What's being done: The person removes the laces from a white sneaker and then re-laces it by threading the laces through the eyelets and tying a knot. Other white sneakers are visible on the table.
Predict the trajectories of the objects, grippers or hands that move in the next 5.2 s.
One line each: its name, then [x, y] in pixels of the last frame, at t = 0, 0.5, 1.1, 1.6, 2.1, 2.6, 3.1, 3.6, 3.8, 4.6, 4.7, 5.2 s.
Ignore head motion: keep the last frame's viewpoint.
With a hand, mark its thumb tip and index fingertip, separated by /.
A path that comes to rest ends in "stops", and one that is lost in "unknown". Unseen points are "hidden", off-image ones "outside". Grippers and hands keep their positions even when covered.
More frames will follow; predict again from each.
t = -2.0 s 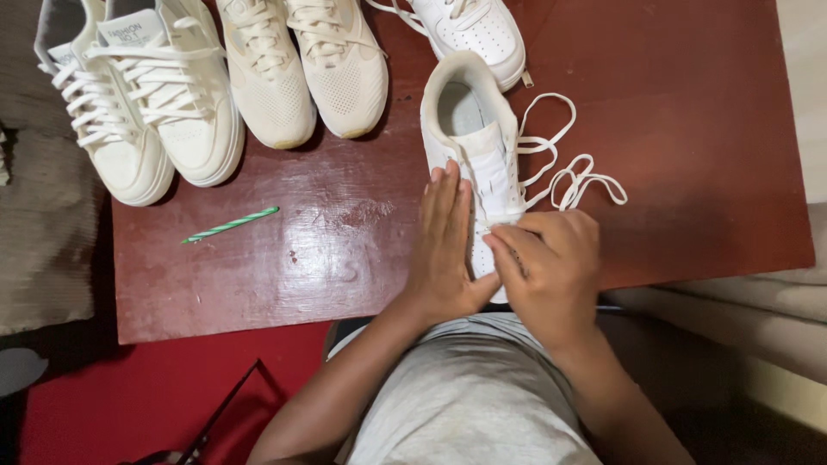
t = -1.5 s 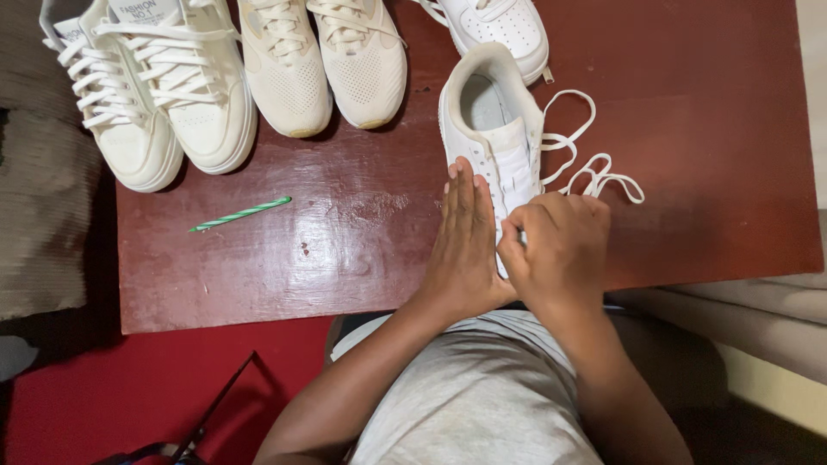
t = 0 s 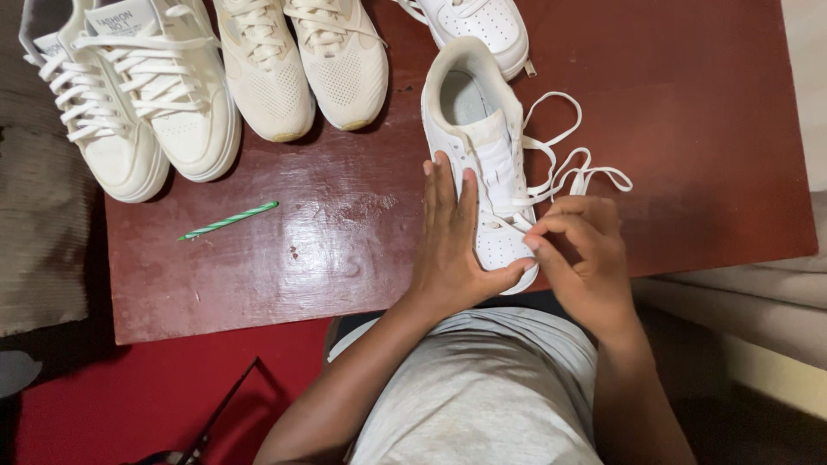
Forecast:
white flat shoelace: [549, 181] [549, 176] [541, 192] [546, 193] [541, 205] [551, 192] [544, 222] [546, 207] [549, 187] [549, 236] [554, 238] [545, 205]
left hand: [527, 264]/[469, 169] [523, 253]/[481, 182] [532, 270]/[473, 187] [528, 258]/[478, 188] [537, 273]/[476, 188] [520, 245]/[476, 189] [537, 275]/[477, 189] [535, 275]/[475, 189] [524, 248]/[474, 189] [537, 279]/[480, 189] [538, 280]/[480, 190] [508, 235]/[472, 189]
right hand: [524, 241]/[536, 228] [487, 235]/[489, 230] [524, 251]/[541, 227] [497, 262]/[497, 256] [523, 278]/[531, 259] [483, 237]/[490, 234] [548, 311]/[555, 304] [542, 236]/[565, 209] [483, 233]/[492, 219] [599, 318]/[610, 308] [621, 303]/[629, 294] [480, 233]/[494, 222]

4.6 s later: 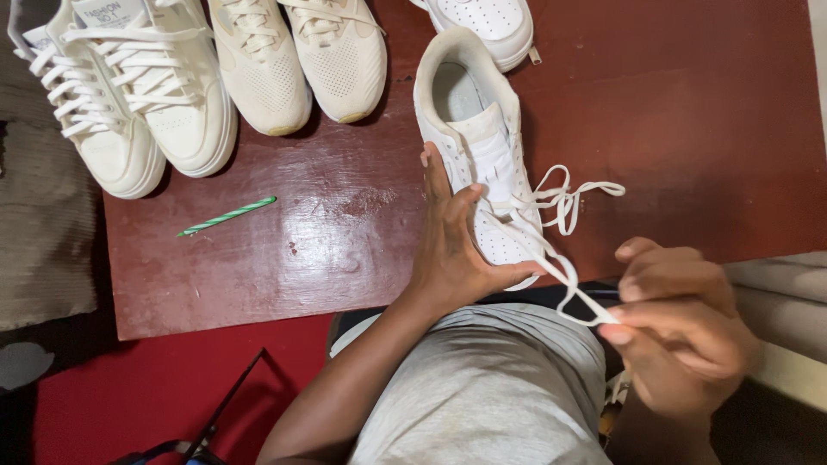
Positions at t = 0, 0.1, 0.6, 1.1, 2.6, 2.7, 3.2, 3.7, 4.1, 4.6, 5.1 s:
white flat shoelace: [549, 235] [555, 238] [547, 200] [539, 241] [550, 224] [579, 220] [559, 180] [554, 174] [545, 169] [548, 191] [569, 158]
left hand: [539, 276]/[479, 184] [540, 278]/[478, 185] [510, 231]/[471, 184] [537, 272]/[474, 183] [532, 264]/[472, 182] [528, 259]/[475, 179] [510, 232]/[496, 210] [503, 218]/[493, 214] [506, 225]/[495, 217] [506, 227]/[493, 213] [433, 168]/[433, 160]
right hand: [601, 323]/[612, 312] [624, 307]/[633, 298] [480, 229]/[494, 218] [496, 332]/[515, 317] [547, 272]/[553, 268] [614, 214]/[623, 222] [554, 110]/[564, 101] [526, 203]/[532, 193] [517, 197]/[526, 191] [539, 188]/[556, 146] [691, 90]/[691, 71]

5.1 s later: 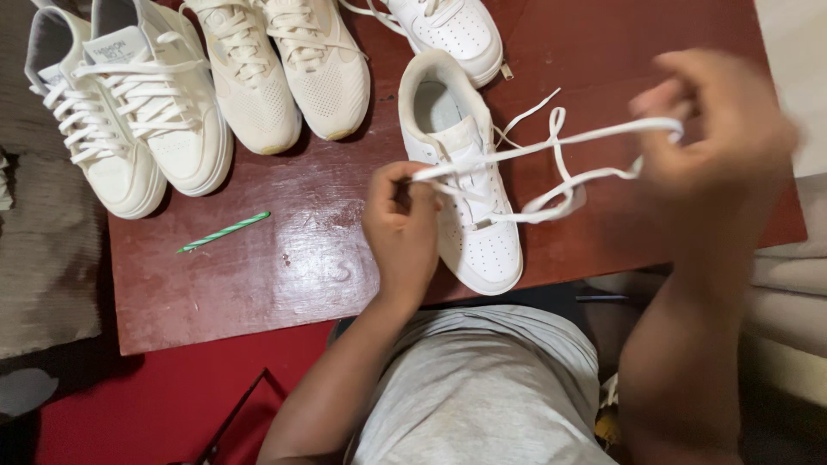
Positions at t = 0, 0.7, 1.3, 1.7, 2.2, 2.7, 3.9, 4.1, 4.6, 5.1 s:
white flat shoelace: [549, 165] [496, 164] [489, 181] [487, 166] [485, 180] [487, 183] [481, 181] [483, 184] [487, 188] [485, 180]
left hand: [426, 180]/[425, 172] [449, 131]/[455, 95] [489, 228]/[491, 212] [481, 226]/[482, 208] [491, 220]/[482, 216] [488, 224]/[481, 216] [519, 213]/[506, 219] [502, 235]/[499, 236] [506, 236]/[486, 224] [510, 207]/[495, 222]
right hand: [653, 99]/[651, 82] [527, 163]/[536, 118] [499, 227]/[508, 205] [486, 197]/[486, 180] [491, 255]/[512, 191] [483, 251]/[513, 192] [495, 237]/[509, 196] [489, 244]/[511, 193] [485, 248]/[517, 193] [487, 252]/[513, 196]

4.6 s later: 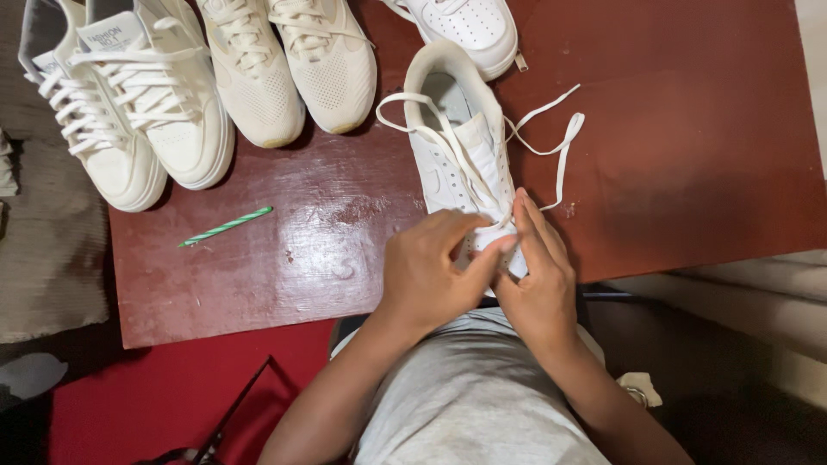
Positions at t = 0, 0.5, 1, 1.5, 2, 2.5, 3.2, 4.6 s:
white flat shoelace: [488, 191] [486, 182] [488, 199] [490, 188] [498, 199] [493, 208] [498, 205] [496, 215]
left hand: [507, 243]/[487, 229] [512, 211]/[496, 226] [463, 280]/[464, 277] [516, 217]/[487, 226] [491, 251]/[491, 244] [472, 263]/[455, 255] [463, 206]/[461, 195] [499, 240]/[471, 217]

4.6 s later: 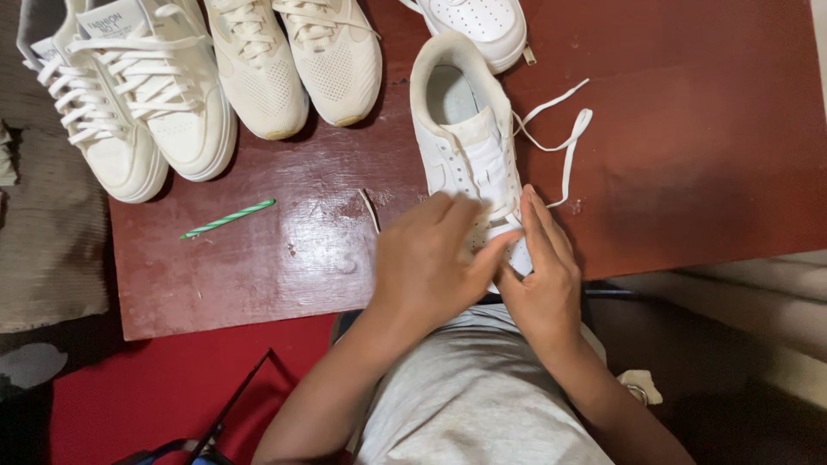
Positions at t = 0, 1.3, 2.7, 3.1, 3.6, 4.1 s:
white leather sneaker with perforated toe: [473, 159] [469, 161] [452, 164] stops
left hand: [506, 236]/[479, 212] [502, 229]/[484, 203] [408, 221]/[400, 207] [497, 200]/[487, 189] [469, 222]/[458, 217] [451, 211]/[438, 211]

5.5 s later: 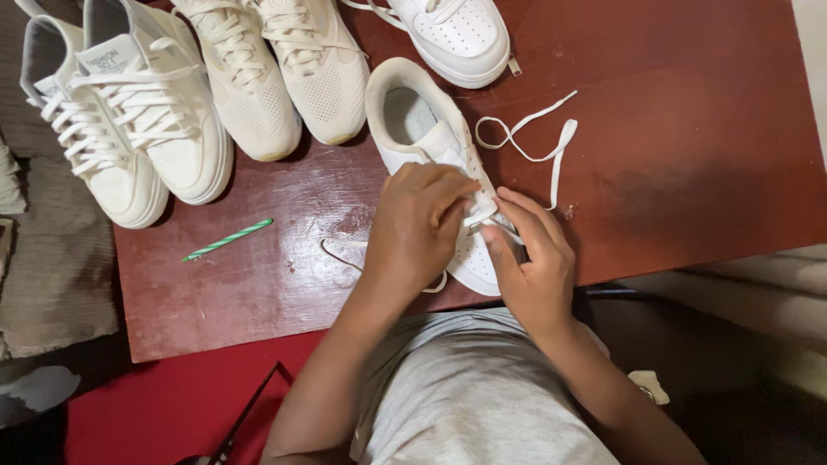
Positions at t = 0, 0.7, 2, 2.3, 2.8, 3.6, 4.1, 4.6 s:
white flat shoelace: [488, 212] [495, 210] [491, 182] [497, 206] [501, 217] [503, 212] [497, 222] [495, 215]
left hand: [464, 206]/[479, 187] [459, 202]/[470, 190] [468, 222]/[464, 212] [484, 222]/[475, 217] [486, 230]/[479, 221] [490, 232]/[486, 224] [476, 254]/[476, 240] [487, 247]/[488, 229]
right hand: [480, 235]/[500, 198] [521, 185]/[520, 183] [498, 174]/[507, 142] [508, 209]/[534, 205] [485, 250]/[500, 244] [488, 247]/[499, 236] [474, 246]/[495, 239] [495, 238]/[501, 218]

